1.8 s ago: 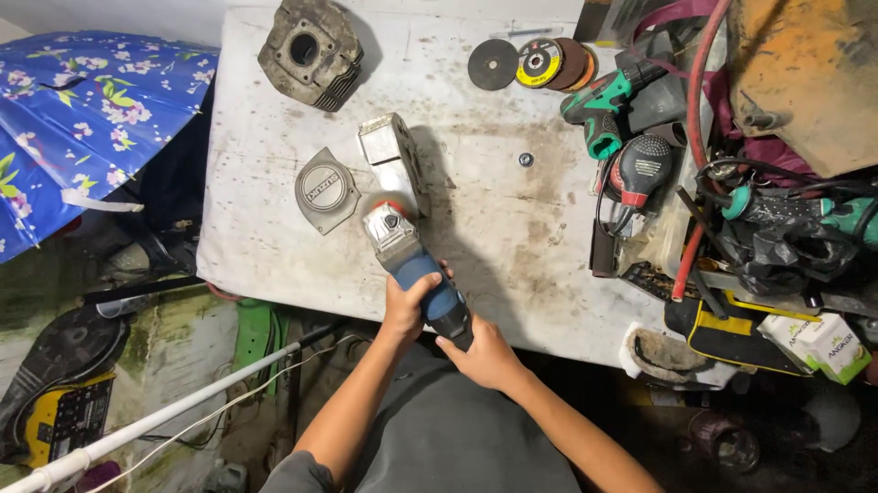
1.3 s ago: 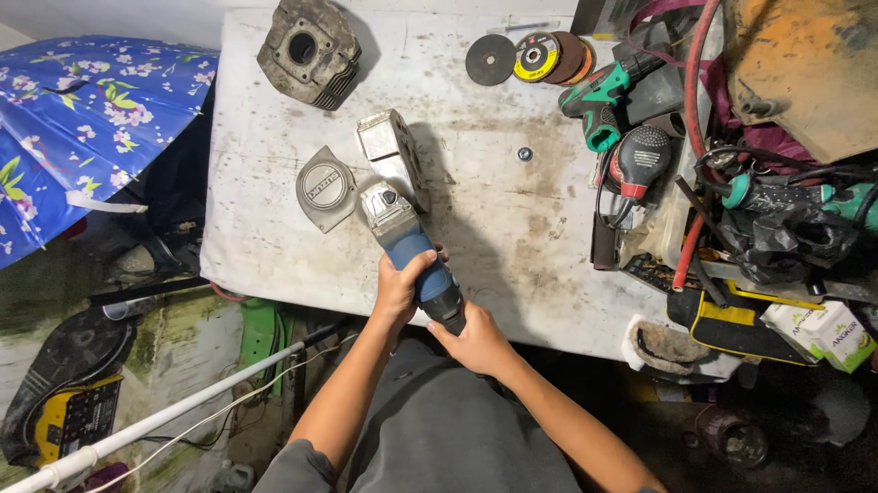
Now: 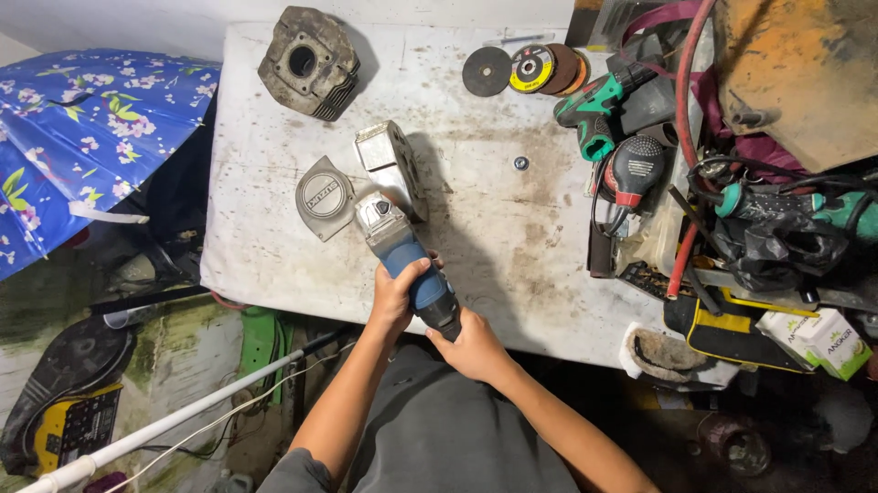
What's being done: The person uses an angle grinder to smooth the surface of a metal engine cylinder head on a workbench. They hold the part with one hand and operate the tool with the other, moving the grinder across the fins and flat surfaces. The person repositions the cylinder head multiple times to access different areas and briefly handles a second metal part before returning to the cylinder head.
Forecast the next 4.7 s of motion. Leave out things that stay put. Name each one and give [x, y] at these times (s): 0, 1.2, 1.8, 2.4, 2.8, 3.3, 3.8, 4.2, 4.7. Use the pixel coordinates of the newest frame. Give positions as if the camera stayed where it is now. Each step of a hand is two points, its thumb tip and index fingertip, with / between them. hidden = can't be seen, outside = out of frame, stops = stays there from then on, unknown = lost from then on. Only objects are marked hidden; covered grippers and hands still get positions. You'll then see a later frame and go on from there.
blue angle grinder with red wire brush: [405, 260] [393, 269] [383, 265] [382, 272] [394, 281] [412, 290] [399, 272] [405, 278] [399, 267]
left hand: [430, 261]/[429, 251] [418, 275]/[417, 263] [408, 271]/[409, 260] [407, 277]/[407, 264] [419, 290]/[422, 277] [418, 298]/[416, 289] [397, 277]/[395, 273] [400, 282]/[399, 279] [398, 272]/[393, 271]
right hand: [429, 329]/[441, 326] [408, 342]/[421, 338] [396, 339]/[409, 335] [397, 345]/[410, 334] [407, 352]/[422, 344] [416, 363]/[429, 357] [400, 350]/[412, 362] [404, 360]/[417, 371] [401, 348]/[414, 362]

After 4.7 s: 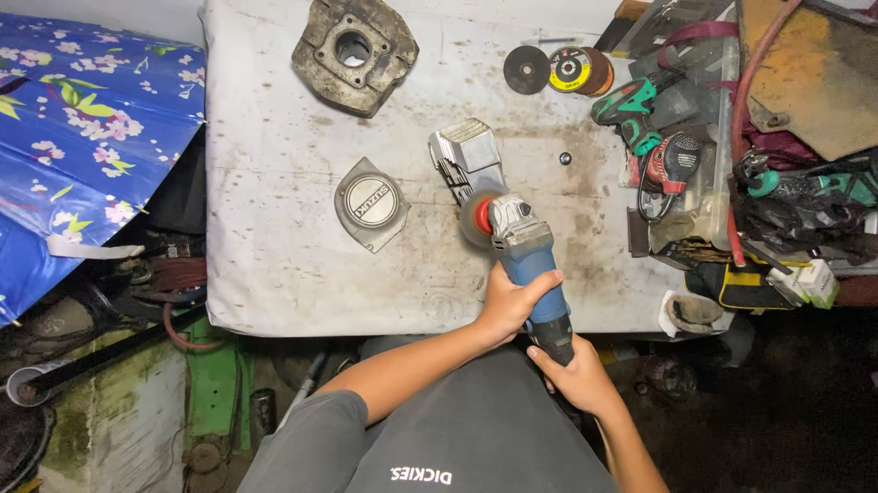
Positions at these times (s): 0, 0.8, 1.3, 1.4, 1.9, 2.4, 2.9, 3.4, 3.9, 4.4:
blue angle grinder with red wire brush: [530, 270] [529, 276] [538, 290] [545, 292] [562, 275] [651, 276] [631, 288] [617, 294] [603, 293] [594, 279]
shiny finned cylinder head: [469, 163] [469, 163] [469, 163] [469, 163] [469, 163] [538, 156] [535, 156] [542, 157] [461, 174] [474, 179]
left hand: [559, 274]/[544, 274] [557, 278]/[550, 281] [569, 303]/[553, 297] [578, 306]/[559, 292] [604, 286]/[570, 267] [557, 157]/[537, 104] [574, 145]/[519, 101] [578, 126]/[524, 110] [434, 129]/[426, 128] [462, 138]/[432, 142]
right hand: [531, 350]/[547, 361] [533, 357]/[554, 366] [536, 377]/[549, 380] [539, 379]/[553, 380] [549, 356]/[558, 326] [635, 346]/[641, 329] [630, 358]/[636, 334] [602, 365]/[614, 347] [594, 371]/[599, 349] [585, 356]/[589, 336]

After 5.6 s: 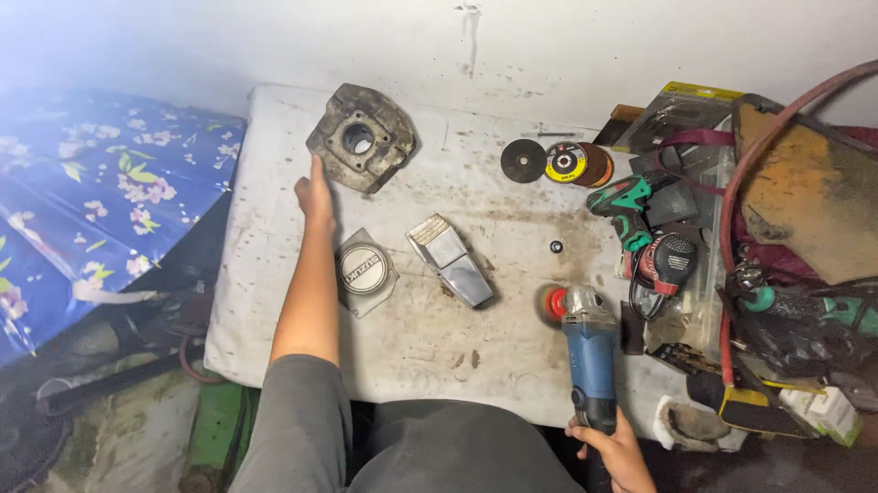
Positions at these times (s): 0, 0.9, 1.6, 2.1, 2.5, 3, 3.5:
blue angle grinder with red wire brush: [590, 349] [569, 355] [582, 358] [586, 364] [606, 383] [598, 378] [586, 364]
dirty engine cylinder block: [361, 138] [384, 158] [384, 163] [495, 191] [504, 211] stops
left hand: [314, 157]/[312, 178] [367, 88]/[372, 102] [371, 116]/[351, 118] [505, 144]/[476, 143] [510, 165]/[469, 170] [438, 186]/[436, 160] [436, 308]/[419, 294]
right hand: [572, 431]/[583, 411] [541, 433]/[552, 416] [547, 434]/[559, 421] [550, 434]/[563, 419] [559, 453]/[571, 441] [559, 454]/[571, 437] [575, 447]/[584, 425]

